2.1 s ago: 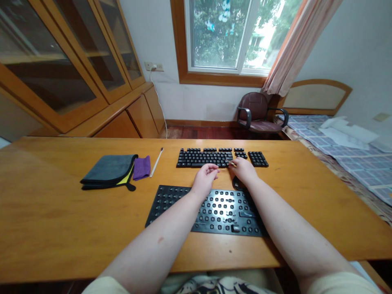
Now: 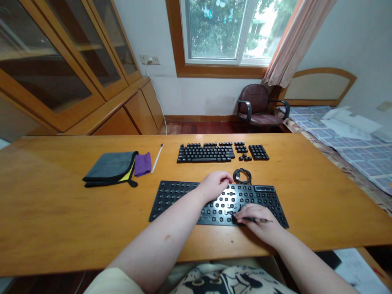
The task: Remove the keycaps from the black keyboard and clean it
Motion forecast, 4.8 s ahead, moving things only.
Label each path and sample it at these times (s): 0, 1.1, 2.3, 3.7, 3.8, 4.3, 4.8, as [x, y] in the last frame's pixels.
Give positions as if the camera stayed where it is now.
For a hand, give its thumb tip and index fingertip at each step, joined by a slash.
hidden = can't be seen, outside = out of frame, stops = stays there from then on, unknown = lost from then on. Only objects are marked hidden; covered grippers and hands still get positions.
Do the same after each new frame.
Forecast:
wire keycap puller with black handle: [255, 220] [249, 218] [255, 224] [244, 173] [243, 171] [240, 168] [243, 167]
black keycap: [235, 219] [234, 219] [235, 222] [225, 171] [225, 172] [226, 175] [228, 175]
left hand: [227, 181]/[233, 184] [228, 181]/[233, 183] [228, 182]/[233, 184] [229, 176]/[229, 169] [228, 176]/[230, 169] [229, 180]/[231, 172] [229, 180]/[231, 172]
right hand: [240, 219]/[236, 222] [237, 221]/[234, 221] [245, 223]/[237, 225] [229, 172]/[229, 172] [230, 172]/[229, 172] [230, 173]/[229, 174] [233, 169]/[232, 171]

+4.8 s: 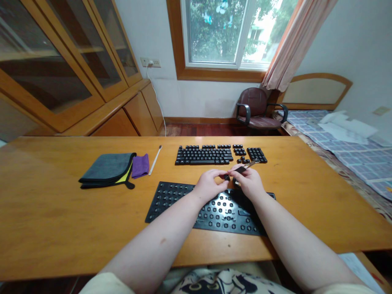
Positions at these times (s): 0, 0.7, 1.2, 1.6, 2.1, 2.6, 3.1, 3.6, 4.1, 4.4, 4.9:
wire keycap puller with black handle: [241, 170] [236, 172] [238, 168] [242, 169] [241, 168] [248, 153] [235, 161] [236, 160] [240, 149] [220, 168] [218, 159]
black keycap: [226, 177] [226, 183] [227, 178] [227, 179] [222, 169] [239, 161] [232, 162] stops
left hand: [227, 182]/[230, 175] [227, 174]/[225, 177] [226, 177]/[229, 172] [228, 178]/[229, 174] [222, 172]/[220, 164] [222, 171]/[220, 163] [220, 168]/[219, 166] [221, 169]/[220, 167] [220, 168]/[219, 167] [218, 165]/[218, 162] [208, 159]/[210, 159]
right hand: [231, 172]/[230, 174] [228, 176]/[227, 178] [231, 170]/[228, 172] [234, 170]/[231, 174] [234, 170]/[228, 168] [239, 158]/[238, 154] [235, 164]/[234, 163] [233, 162]/[233, 161] [244, 151]/[239, 153] [224, 171]/[223, 179] [227, 170]/[229, 173]

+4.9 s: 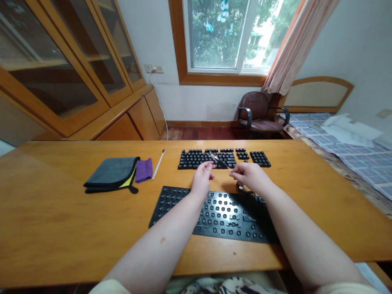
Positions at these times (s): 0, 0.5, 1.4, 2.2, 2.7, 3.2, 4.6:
wire keycap puller with black handle: [221, 163] [240, 161] [238, 162] [245, 154] [239, 156] stops
right hand: [231, 174]/[233, 177] [243, 168]/[242, 170] [241, 169]/[240, 170] [246, 163]/[247, 163] [242, 162]/[241, 162] stops

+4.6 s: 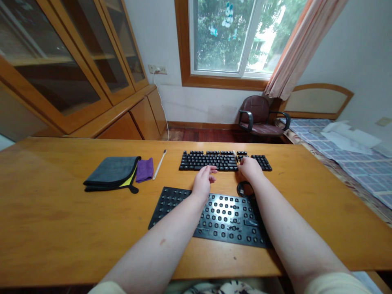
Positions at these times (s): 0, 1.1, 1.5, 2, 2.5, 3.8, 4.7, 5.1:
wire keycap puller with black handle: [238, 161] [240, 161] [253, 155] [256, 164] [228, 181] [218, 175] stops
left hand: [209, 166]/[215, 169] [209, 166]/[215, 169] [209, 166]/[214, 168] [209, 165]/[215, 168] [229, 175]/[230, 176] [218, 168]/[219, 173] stops
right hand: [240, 166]/[240, 166] [244, 168]/[243, 169] [255, 165]/[256, 166] [259, 172]/[261, 174] [235, 193]/[240, 196] [246, 170]/[245, 166] stops

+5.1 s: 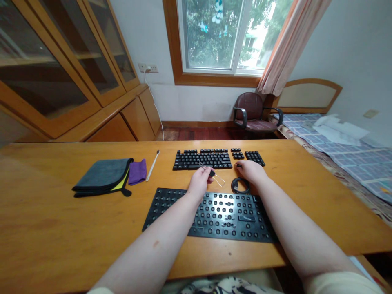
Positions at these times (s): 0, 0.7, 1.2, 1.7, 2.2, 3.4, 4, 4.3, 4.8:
right hand: [238, 167]/[236, 165] [240, 167]/[239, 163] [240, 166]/[239, 163] [239, 167]/[238, 165] [239, 166]/[237, 165] [247, 167]/[245, 161] [249, 166]/[246, 164] [249, 166]/[246, 163] [240, 167]/[237, 165]

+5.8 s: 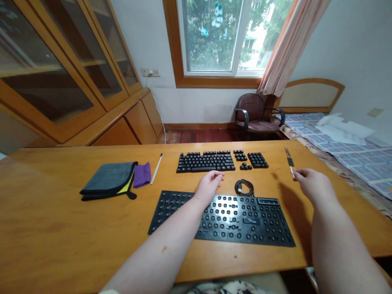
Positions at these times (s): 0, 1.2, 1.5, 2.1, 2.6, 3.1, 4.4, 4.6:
wire keycap puller with black handle: [290, 162] [295, 178] stops
white toothbrush with dark bristles: [157, 167] [158, 165] [158, 164] [219, 207] [225, 245] [248, 215] [296, 221] [310, 234]
left hand: [221, 175]/[223, 176] [171, 172]/[168, 171] [163, 171]/[160, 169] [210, 216]/[210, 223] [221, 250]/[229, 257] [198, 249]/[202, 222] stops
right hand: [294, 173]/[292, 176] [302, 182]/[302, 181] [300, 182]/[299, 182] [295, 181]/[293, 180] [219, 254]/[211, 247] [257, 225]/[246, 207] [316, 254]/[294, 227] [330, 264]/[308, 235]

